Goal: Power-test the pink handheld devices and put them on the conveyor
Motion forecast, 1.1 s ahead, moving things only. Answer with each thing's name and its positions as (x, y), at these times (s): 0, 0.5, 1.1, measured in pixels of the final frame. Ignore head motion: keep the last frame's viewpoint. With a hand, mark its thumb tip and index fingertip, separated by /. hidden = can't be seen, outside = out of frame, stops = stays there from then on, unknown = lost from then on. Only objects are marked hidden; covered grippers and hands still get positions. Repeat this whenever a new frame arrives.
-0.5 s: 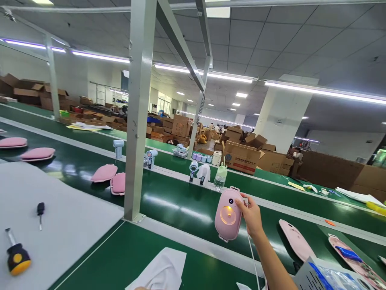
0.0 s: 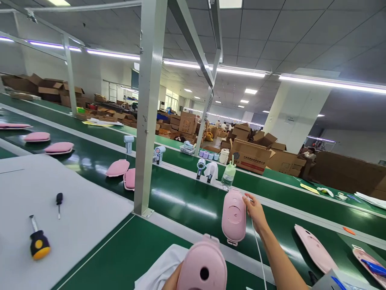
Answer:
pink oval handheld device: (234, 216) (236, 224) (236, 224)
white power cable: (249, 208) (225, 268) outside
right hand: (244, 195)/(243, 194) (220, 261)/(217, 278) outside

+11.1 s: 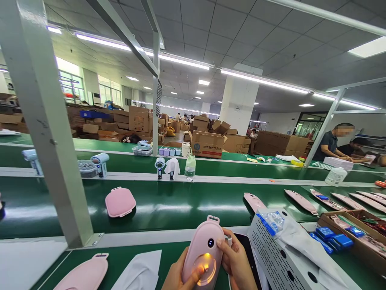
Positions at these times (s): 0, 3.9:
pink oval handheld device: (121, 201) (189, 254)
white power cable: (229, 242) (222, 230)
left hand: (203, 264)/(204, 250) (188, 246)/(179, 235)
right hand: (217, 239)/(216, 232) (220, 228)/(209, 232)

